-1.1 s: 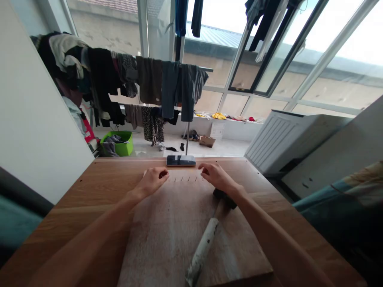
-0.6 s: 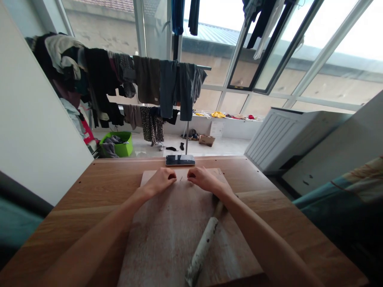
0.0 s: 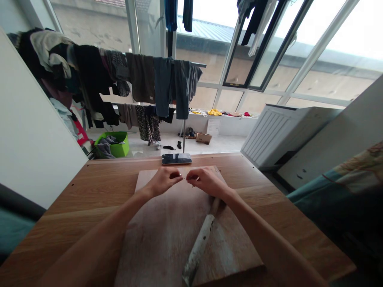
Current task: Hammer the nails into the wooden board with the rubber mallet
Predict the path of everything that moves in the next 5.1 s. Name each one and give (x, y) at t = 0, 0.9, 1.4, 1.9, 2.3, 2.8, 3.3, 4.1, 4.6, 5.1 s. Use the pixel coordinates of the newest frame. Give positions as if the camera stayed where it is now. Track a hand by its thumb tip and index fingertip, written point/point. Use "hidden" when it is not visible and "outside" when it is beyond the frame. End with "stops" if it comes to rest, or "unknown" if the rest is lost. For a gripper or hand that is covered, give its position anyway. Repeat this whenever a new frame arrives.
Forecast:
wooden board: (183, 218) (186, 219) (127, 225) (109, 227) (168, 227) (177, 225) stops
rubber mallet: (208, 224) (208, 224) (208, 224) (208, 224) (208, 224) (208, 224) (231, 229) (228, 222) stops
left hand: (184, 178)/(181, 181) (142, 250)/(152, 233) (64, 256)/(77, 229) (41, 253)/(52, 222) (112, 264)/(117, 240) (173, 213)/(176, 193) (187, 209)/(193, 201) (187, 217)/(193, 215) (179, 221)/(179, 223) (177, 208)/(181, 209)
right hand: (189, 181)/(186, 183) (241, 210)/(235, 201) (189, 219)/(186, 203) (171, 238)/(163, 220) (224, 221)/(218, 217) (198, 231)/(193, 215) (223, 226)/(218, 215) (225, 223)/(218, 201) (223, 220)/(218, 199) (223, 219)/(218, 200)

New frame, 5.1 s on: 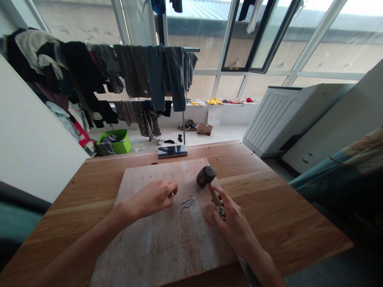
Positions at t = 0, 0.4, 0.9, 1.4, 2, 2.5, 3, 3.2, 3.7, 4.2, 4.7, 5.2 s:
rubber mallet: (220, 209) (220, 209) (220, 209) (220, 209) (221, 208) (221, 206) (222, 188) (216, 180) (218, 186) (229, 179) (214, 173) (210, 178)
metal nail: (172, 195) (178, 193) (181, 192) (188, 193) (195, 169) (196, 169) (196, 169) (196, 171) (195, 170) (196, 170) (195, 166) (195, 164)
left hand: (170, 198)/(174, 199) (176, 194)/(179, 200) (175, 191)/(177, 198) (187, 194)/(190, 191) (196, 167)/(197, 166) (197, 169)/(198, 169) (196, 170)/(197, 169) (197, 170)/(197, 170) (197, 170)/(197, 170) (197, 171)/(197, 170) (195, 167)/(195, 166) (194, 166)/(196, 167)
right hand: (215, 206)/(211, 188) (216, 207)/(211, 188) (216, 207)/(211, 189) (215, 208)/(210, 188) (216, 204)/(213, 186) (213, 203)/(212, 185) (209, 182)/(210, 166) (206, 166)/(207, 159) (212, 168)/(207, 169) (216, 159)/(212, 160) (206, 156)/(203, 156) (203, 162)/(197, 160)

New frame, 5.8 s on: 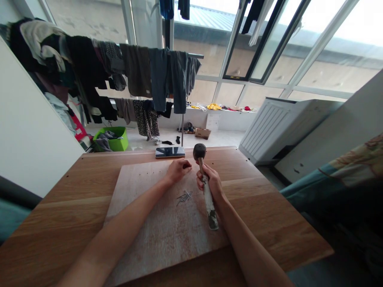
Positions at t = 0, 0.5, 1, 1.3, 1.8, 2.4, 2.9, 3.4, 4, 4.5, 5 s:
rubber mallet: (205, 180) (206, 183) (205, 186) (204, 186) (205, 185) (206, 183) (207, 183) (206, 183) (201, 185) (197, 188) (197, 188)
metal nail: hidden hidden hidden hidden hidden hidden (186, 190) (180, 166) stops
left hand: (191, 168)/(191, 168) (190, 168)/(191, 168) (191, 168)/(191, 168) (189, 168)/(192, 168) (190, 168)/(192, 168) (188, 173)/(188, 170) (182, 191)/(185, 190) (177, 169)/(179, 169) (183, 169)/(183, 169) (184, 169)/(184, 169) unknown
right hand: (202, 165)/(196, 162) (200, 166)/(194, 165) (199, 168)/(194, 167) (197, 169)/(194, 169) (200, 168)/(194, 167) (203, 166)/(197, 165) (204, 166)/(198, 165) (202, 166)/(197, 166) (196, 169)/(190, 166) (191, 169)/(186, 171) (191, 169)/(186, 171)

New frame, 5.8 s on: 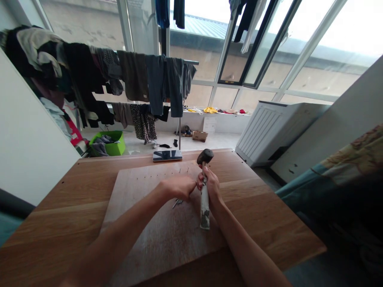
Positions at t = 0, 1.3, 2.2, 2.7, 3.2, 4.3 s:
rubber mallet: (205, 183) (203, 184) (189, 186) (187, 189) (187, 189) (184, 193)
metal nail: hidden (183, 170) (172, 170) stops
left hand: (187, 200)/(187, 198) (183, 177)/(184, 175) (171, 171)/(172, 170) (173, 170)/(174, 170) (172, 172)/(174, 170) (171, 174)/(172, 169)
right hand: (204, 166)/(199, 167) (202, 166)/(198, 167) (186, 166)/(181, 166) (183, 171)/(178, 170) (182, 171)/(177, 171) (177, 175)/(172, 175)

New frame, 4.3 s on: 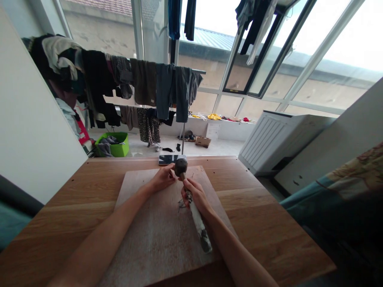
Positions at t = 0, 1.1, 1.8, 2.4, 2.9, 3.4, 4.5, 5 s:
rubber mallet: (190, 198) (199, 193) (190, 191) (182, 197) (185, 196) (195, 192) (185, 194) (178, 197)
metal nail: hidden (179, 182) (171, 176) stops
metal nail: hidden hidden hidden hidden hidden (179, 205) (162, 177) (163, 177)
left hand: (177, 179)/(178, 173) (179, 186)/(179, 185) (172, 177)/(171, 175) (171, 178)/(172, 172) (173, 178)/(173, 170) (178, 208)/(179, 202) (164, 174)/(164, 174) (164, 176)/(165, 176)
right hand: (185, 179)/(179, 180) (197, 174)/(191, 173) (186, 172)/(181, 172) (176, 179)/(172, 180) (180, 177)/(175, 178) (193, 173)/(188, 172) (181, 173)/(178, 174) (173, 177)/(170, 178)

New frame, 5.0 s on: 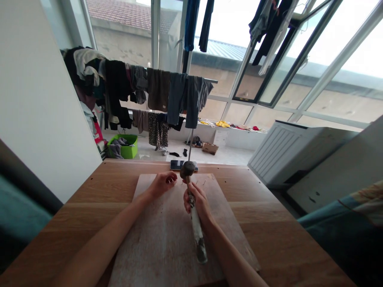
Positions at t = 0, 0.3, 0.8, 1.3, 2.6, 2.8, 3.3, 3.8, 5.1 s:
rubber mallet: (192, 203) (192, 203) (190, 204) (188, 207) (212, 196) (212, 195) (211, 197) (208, 200) (186, 206)
metal nail: hidden hidden hidden hidden (203, 216) (202, 212) (183, 192) (168, 176) (169, 183)
left hand: (176, 181)/(177, 181) (176, 182)/(176, 182) (175, 183)/(178, 179) (175, 184)/(178, 177) (199, 221)/(200, 224) (194, 216)/(197, 219) (178, 197)/(185, 196) (164, 181)/(169, 180) (170, 185)/(172, 180)
right hand: (188, 183)/(184, 183) (188, 183)/(183, 182) (186, 184)/(180, 183) (183, 186)/(177, 186) (214, 178)/(208, 177) (214, 178)/(209, 178) (212, 178)/(206, 176) (207, 180)/(201, 177) (182, 186)/(174, 185)

